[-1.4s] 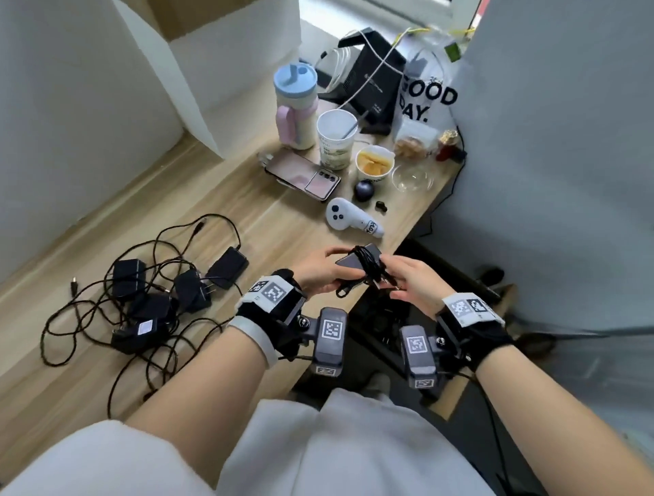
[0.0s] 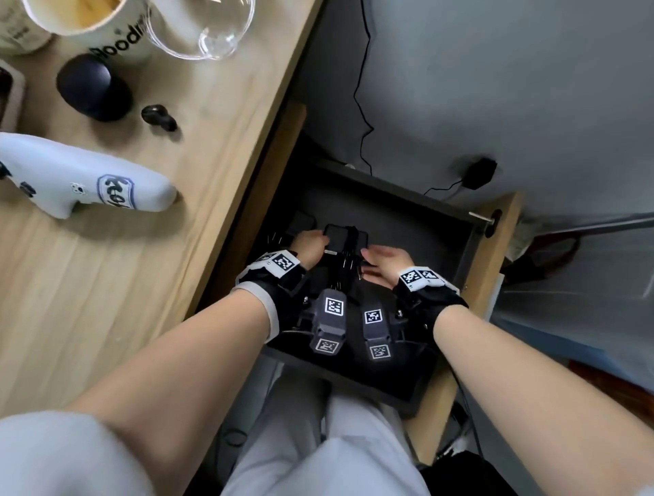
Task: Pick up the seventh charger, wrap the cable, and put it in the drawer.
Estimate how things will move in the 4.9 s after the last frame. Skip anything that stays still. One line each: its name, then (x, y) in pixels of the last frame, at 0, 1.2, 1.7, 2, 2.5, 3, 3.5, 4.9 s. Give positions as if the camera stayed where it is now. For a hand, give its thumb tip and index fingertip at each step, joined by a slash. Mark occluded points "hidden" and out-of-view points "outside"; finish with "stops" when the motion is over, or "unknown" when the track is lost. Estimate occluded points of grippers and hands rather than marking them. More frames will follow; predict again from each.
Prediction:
left hand: (327, 240)/(329, 236) outside outside outside outside outside unknown
right hand: (360, 253)/(364, 251) outside outside outside outside outside unknown

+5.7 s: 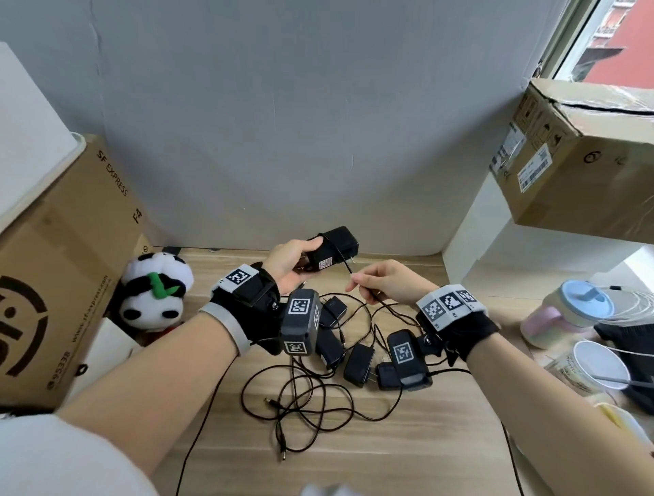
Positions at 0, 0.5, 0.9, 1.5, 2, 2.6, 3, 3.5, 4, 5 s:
black charger with white label: (331, 250) (343, 259) (336, 261) (343, 253) (329, 254) (342, 275) (336, 280) (329, 253) (346, 305) (337, 278)
left hand: (324, 243)/(320, 247) (333, 249)/(338, 256) (337, 253)/(330, 259) (331, 246)/(337, 256) (320, 243)/(316, 250) (335, 257)/(341, 267) (336, 267)/(331, 268) (317, 247)/(315, 253) (342, 288)/(340, 293) (335, 293)/(340, 271)
right hand: (350, 275)/(346, 291) (358, 273)/(363, 289) (356, 252)/(352, 267) (358, 275)/(370, 294) (354, 260)/(356, 280) (359, 274)/(370, 292) (354, 256)/(355, 272) (352, 279)/(352, 299) (361, 250)/(366, 270) (345, 282)/(359, 285)

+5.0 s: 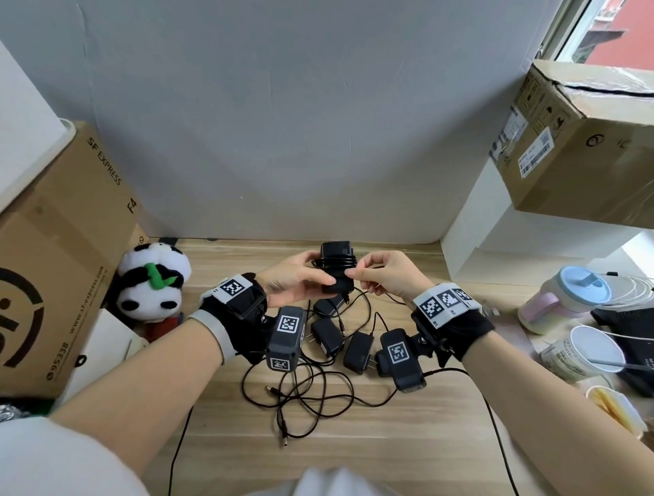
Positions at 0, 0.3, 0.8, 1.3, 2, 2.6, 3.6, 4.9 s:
black charger with white label: (336, 266) (334, 274) (333, 256) (337, 268) (341, 260) (329, 255) (337, 267) (345, 284)
left hand: (335, 281)/(339, 259) (337, 258)/(342, 269) (328, 252)/(331, 258) (336, 261)/(332, 267) (341, 273)/(329, 266) (327, 264)/(326, 264) (334, 274)/(340, 274) (340, 291)/(339, 288)
right hand: (345, 270)/(358, 273) (343, 279)/(354, 279) (361, 248)/(348, 262) (357, 257)/(347, 270) (353, 253)/(348, 268) (367, 240)/(349, 252) (349, 265)/(348, 263) (356, 242)/(363, 247)

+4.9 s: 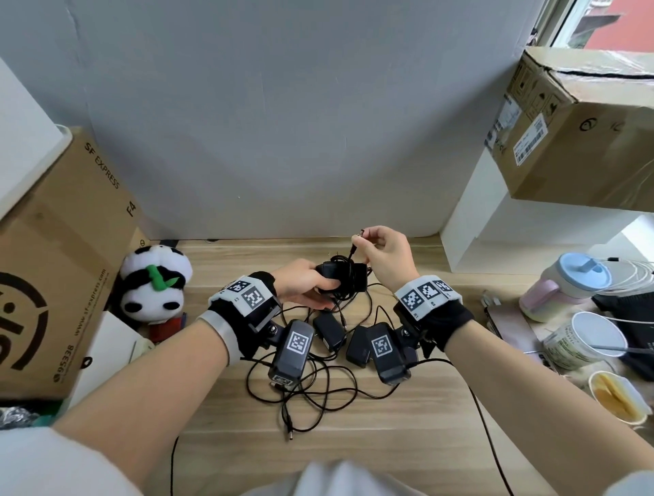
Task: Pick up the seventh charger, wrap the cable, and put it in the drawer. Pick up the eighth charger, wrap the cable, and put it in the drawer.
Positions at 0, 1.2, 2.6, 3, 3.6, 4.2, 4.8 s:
black charger with white label: (343, 277) (433, 361) outside outside outside outside hidden
left hand: (339, 285)/(338, 282) (428, 353)/(426, 359) outside outside outside outside outside
right hand: (353, 235)/(360, 240) (447, 351)/(439, 357) outside outside outside outside outside

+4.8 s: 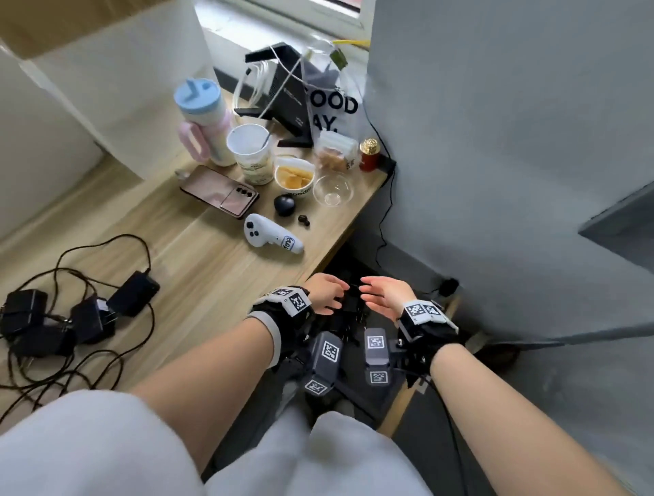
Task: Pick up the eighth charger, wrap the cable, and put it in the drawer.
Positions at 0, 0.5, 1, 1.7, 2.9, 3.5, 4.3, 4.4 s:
black charger with white label: (92, 320) (92, 320) (92, 320) (92, 320) outside outside outside outside
left hand: (338, 293)/(352, 290) (142, 306)/(153, 301) (10, 379)/(34, 373) outside/(16, 351) outside outside outside outside
right hand: (370, 281)/(359, 281) (210, 271)/(195, 277) (108, 287)/(103, 283) (26, 284)/(34, 295) outside outside outside outside

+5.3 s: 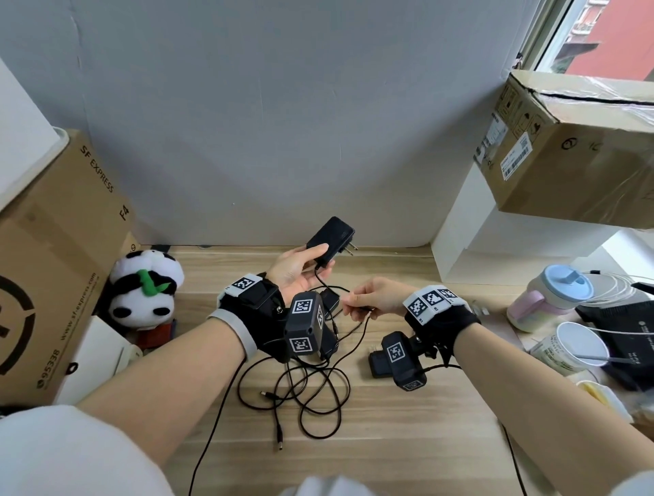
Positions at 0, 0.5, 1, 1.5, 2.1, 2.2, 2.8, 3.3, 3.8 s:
black charger with white label: (330, 241) (336, 276) (319, 257) (346, 278) (351, 293) (344, 291) (318, 259) (334, 256) (352, 290)
left hand: (328, 248)/(327, 248) (329, 267)/(331, 268) (313, 256)/(309, 259) (336, 266)/(342, 276) (339, 284)/(328, 283) (335, 281)/(327, 281) (309, 255)/(309, 260) (320, 252)/(326, 258) (344, 279)/(353, 276)
right hand: (338, 297)/(344, 314) (361, 254)/(365, 268) (334, 284)/(331, 298) (357, 281)/(365, 288) (346, 256)/(344, 272) (348, 256)/(342, 270) (336, 268)/(326, 278) (335, 281)/(330, 294) (346, 272)/(349, 287)

